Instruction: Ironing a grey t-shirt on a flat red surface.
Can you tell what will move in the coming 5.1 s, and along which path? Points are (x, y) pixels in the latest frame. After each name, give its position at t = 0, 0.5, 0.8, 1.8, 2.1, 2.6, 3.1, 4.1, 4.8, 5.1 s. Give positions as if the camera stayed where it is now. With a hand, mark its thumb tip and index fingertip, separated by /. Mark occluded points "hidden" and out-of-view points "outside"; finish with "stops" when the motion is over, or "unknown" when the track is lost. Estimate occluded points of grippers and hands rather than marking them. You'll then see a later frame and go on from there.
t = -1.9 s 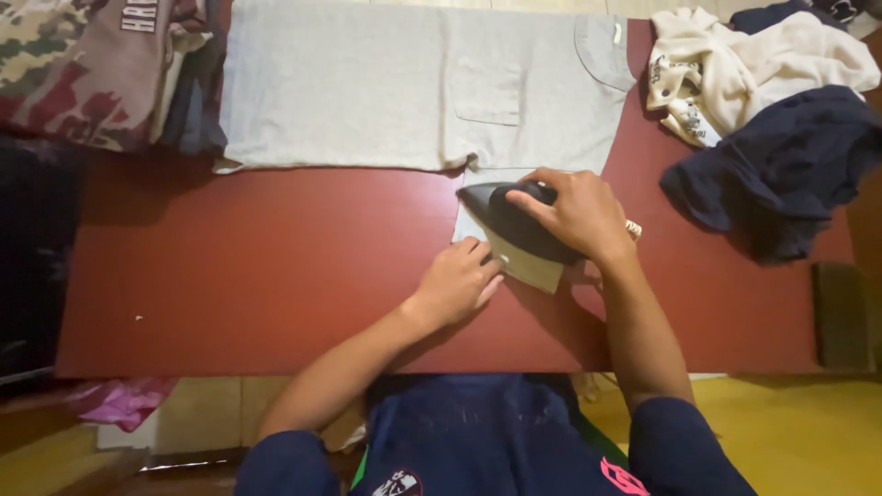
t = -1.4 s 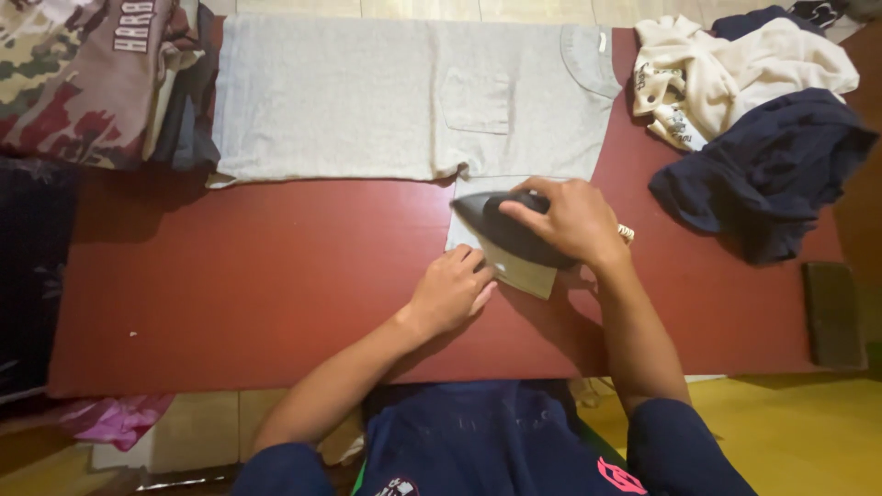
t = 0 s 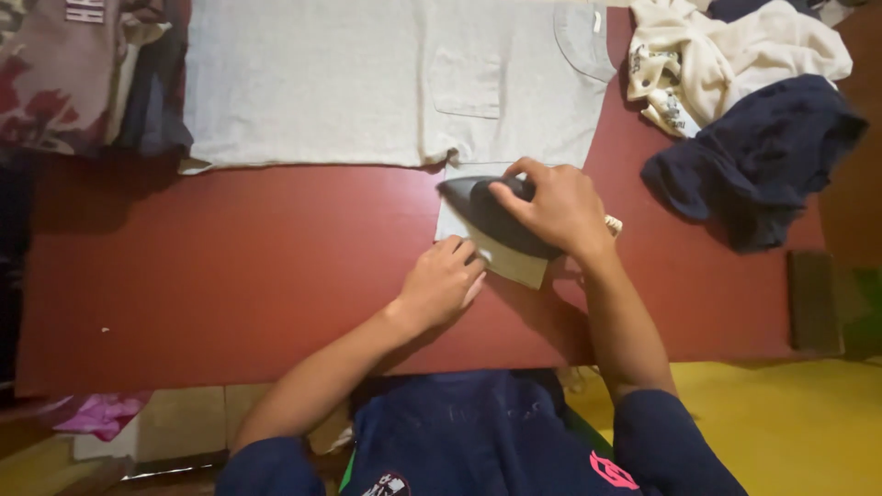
black clothes iron: (513, 214) (519, 206) (519, 218) (503, 229) (509, 233) (501, 231) (507, 227) (503, 218) (507, 223) (513, 205)
right hand: (495, 191)/(504, 178) (506, 185)/(516, 173) (506, 196)/(514, 183) (494, 211)/(502, 196) (493, 218)/(502, 201) (485, 216)/(496, 198) (493, 208)/(502, 191) (488, 194)/(500, 179) (493, 199)/(501, 186) (501, 179)/(512, 170)

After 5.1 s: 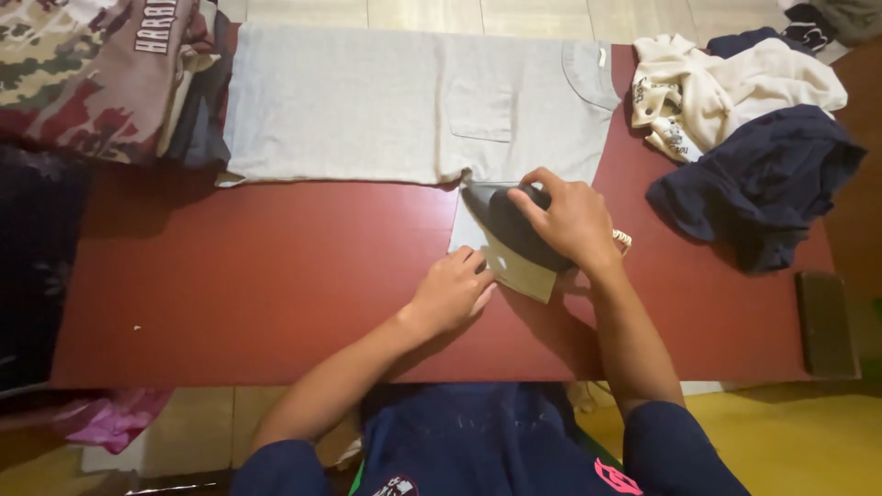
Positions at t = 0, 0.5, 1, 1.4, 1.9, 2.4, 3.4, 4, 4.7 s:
black clothes iron: (524, 223) (521, 235) (520, 239) (523, 246) (517, 228) (524, 229) (524, 244) stops
right hand: (513, 198)/(523, 190) (507, 212)/(514, 201) (504, 222)/(508, 207) (506, 224)/(510, 209) (502, 207)/(512, 197) (509, 210)/(519, 194) (506, 232)/(515, 211) (509, 218)/(518, 199) (508, 219)/(515, 203)

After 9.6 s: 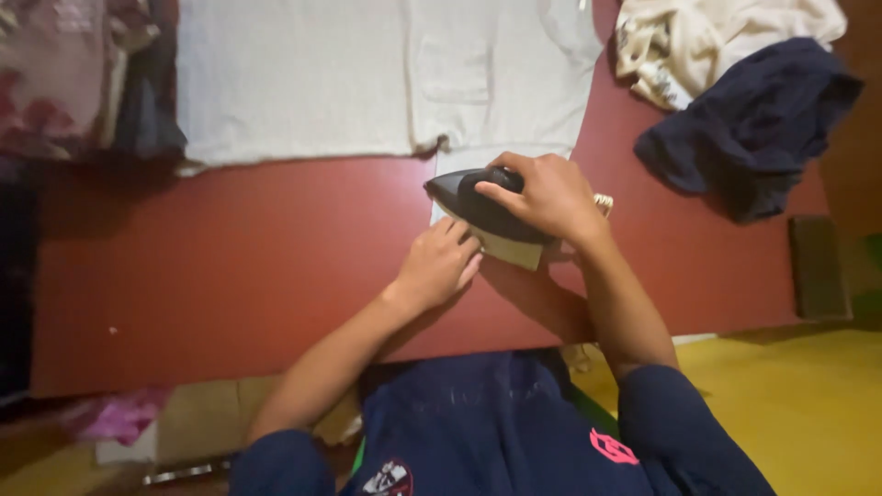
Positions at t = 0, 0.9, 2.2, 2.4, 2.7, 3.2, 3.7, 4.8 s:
black clothes iron: (502, 205) (509, 195) (504, 202) (504, 182) (502, 204) (502, 207) (500, 208) (502, 187)
right hand: (484, 187)/(490, 169) (497, 184)/(506, 161) (497, 195)/(506, 176) (496, 173)/(509, 157) (498, 199)/(502, 182) (496, 198)/(499, 182) (492, 195)/(497, 176) (486, 159)/(506, 156)

